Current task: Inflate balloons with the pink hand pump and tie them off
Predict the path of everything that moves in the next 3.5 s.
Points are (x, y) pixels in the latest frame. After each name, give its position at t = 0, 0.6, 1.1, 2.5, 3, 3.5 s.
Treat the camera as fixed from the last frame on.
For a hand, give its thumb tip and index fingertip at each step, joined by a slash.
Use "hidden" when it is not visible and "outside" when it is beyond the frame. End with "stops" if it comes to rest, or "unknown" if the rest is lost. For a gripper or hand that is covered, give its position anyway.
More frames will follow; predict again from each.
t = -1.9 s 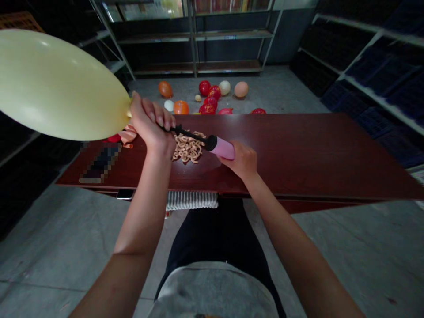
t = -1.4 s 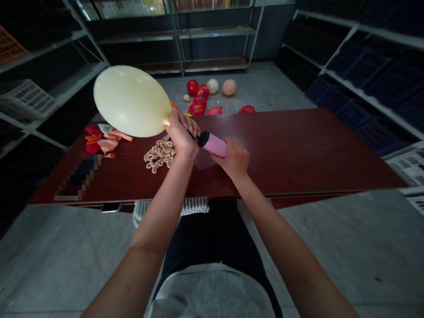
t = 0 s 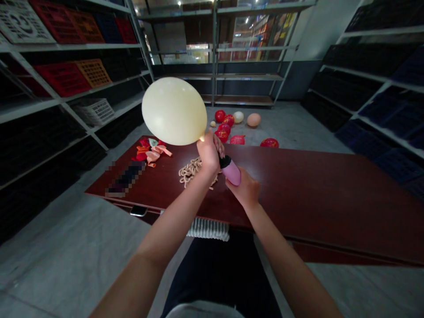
pale yellow balloon: (174, 110) (144, 143) (125, 137) (108, 143) (119, 152) (105, 147)
pink hand pump: (229, 169) (223, 174) (235, 189) (225, 184) (213, 174) (222, 172)
left hand: (209, 122)/(212, 144) (182, 143)/(181, 154) (168, 137)/(164, 150) (156, 139)/(150, 148) (174, 145)/(171, 157) (157, 137)/(155, 147)
right hand: (229, 178)/(235, 168) (235, 183)/(234, 171) (245, 202)/(245, 187) (233, 201)/(238, 183) (219, 186)/(225, 171) (235, 182)/(237, 168)

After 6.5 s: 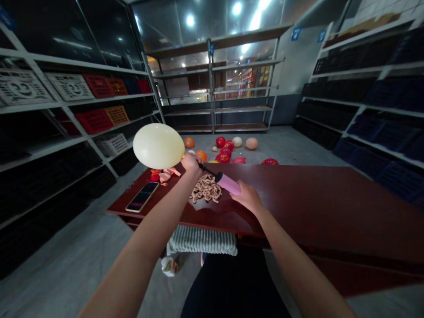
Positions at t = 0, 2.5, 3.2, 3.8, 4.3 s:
pink hand pump: (226, 183) (239, 175) (223, 183) (236, 175) (237, 175)
right hand: (232, 193)/(234, 188) (235, 185)/(239, 180) (229, 192)/(233, 188) (233, 188)/(238, 182) (233, 186)/(239, 183)

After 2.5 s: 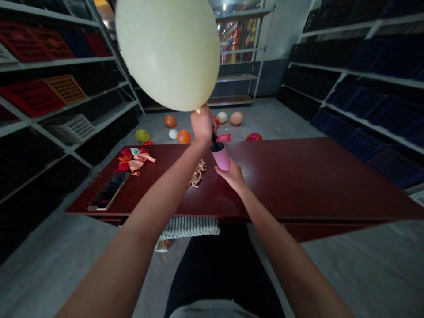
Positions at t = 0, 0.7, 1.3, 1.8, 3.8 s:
pale yellow balloon: hidden (101, 130) hidden hidden (128, 120)
pink hand pump: (220, 155) (202, 167) (217, 156) (218, 156) (205, 164)
right hand: (216, 168)/(221, 162) (210, 175)/(214, 170) (213, 170)/(220, 164) (214, 169)/(221, 165) (210, 175)/(215, 168)

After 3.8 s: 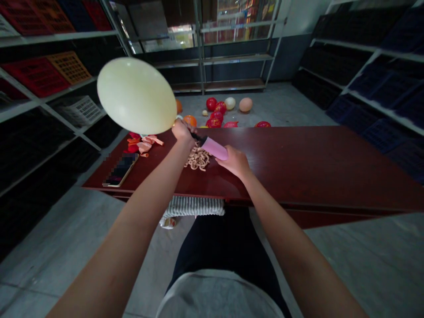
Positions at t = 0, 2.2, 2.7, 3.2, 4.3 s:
pale yellow balloon: (136, 96) (56, 75) (109, 71) (146, 68) (89, 3)
pink hand pump: (213, 148) (210, 150) (229, 139) (217, 144) (226, 140)
left hand: (184, 118)/(184, 124) (138, 97)/(138, 105) unknown

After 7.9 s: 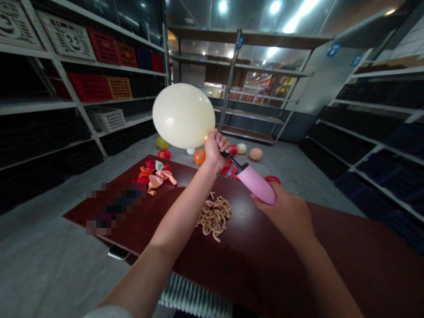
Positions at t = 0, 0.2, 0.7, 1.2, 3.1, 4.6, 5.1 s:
pale yellow balloon: (184, 116) (158, 132) (147, 133) (129, 130) (146, 134) (146, 141) (167, 140)
pink hand pump: (254, 183) (235, 167) (242, 161) (259, 165) (255, 169) (269, 173) (241, 166)
left hand: (218, 130)/(215, 143) (203, 137)/(203, 148) (193, 134)/(194, 146) (182, 124)/(183, 141) (186, 125)/(192, 139) (189, 130)/(188, 143) (204, 138)/(205, 152)
right hand: (255, 195)/(264, 187) (242, 177)/(248, 170) (248, 167)/(251, 163) unknown

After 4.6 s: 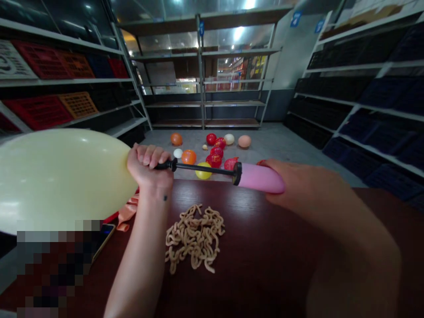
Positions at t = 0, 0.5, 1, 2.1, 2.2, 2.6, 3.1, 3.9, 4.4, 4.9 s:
pale yellow balloon: (60, 181) (102, 168) (37, 160) (31, 177) (17, 183) (45, 173) outside (33, 196) (42, 179) (15, 185)
pink hand pump: (254, 177) (218, 174) (216, 173) (212, 170) (209, 171) (212, 169) (239, 165) (210, 172) (221, 171) (227, 170)
left hand: (140, 143)/(140, 162) (165, 149)/(167, 167) (151, 144)/(154, 162) (144, 142)/(158, 169) (142, 140)/(156, 168) (143, 142)/(150, 161) (102, 141)/(113, 169) (142, 139)/(159, 166) (137, 145)/(143, 161) (129, 143)/(140, 162)
right hand: (271, 183)/(264, 170) (236, 173)/(233, 170) (228, 178)/(226, 170) (225, 167)/(224, 165) (223, 168)/(223, 166) (226, 170)/(225, 164) (247, 163)/(250, 155) (221, 171)/(222, 167) (232, 173)/(229, 164) (234, 175)/(237, 167)

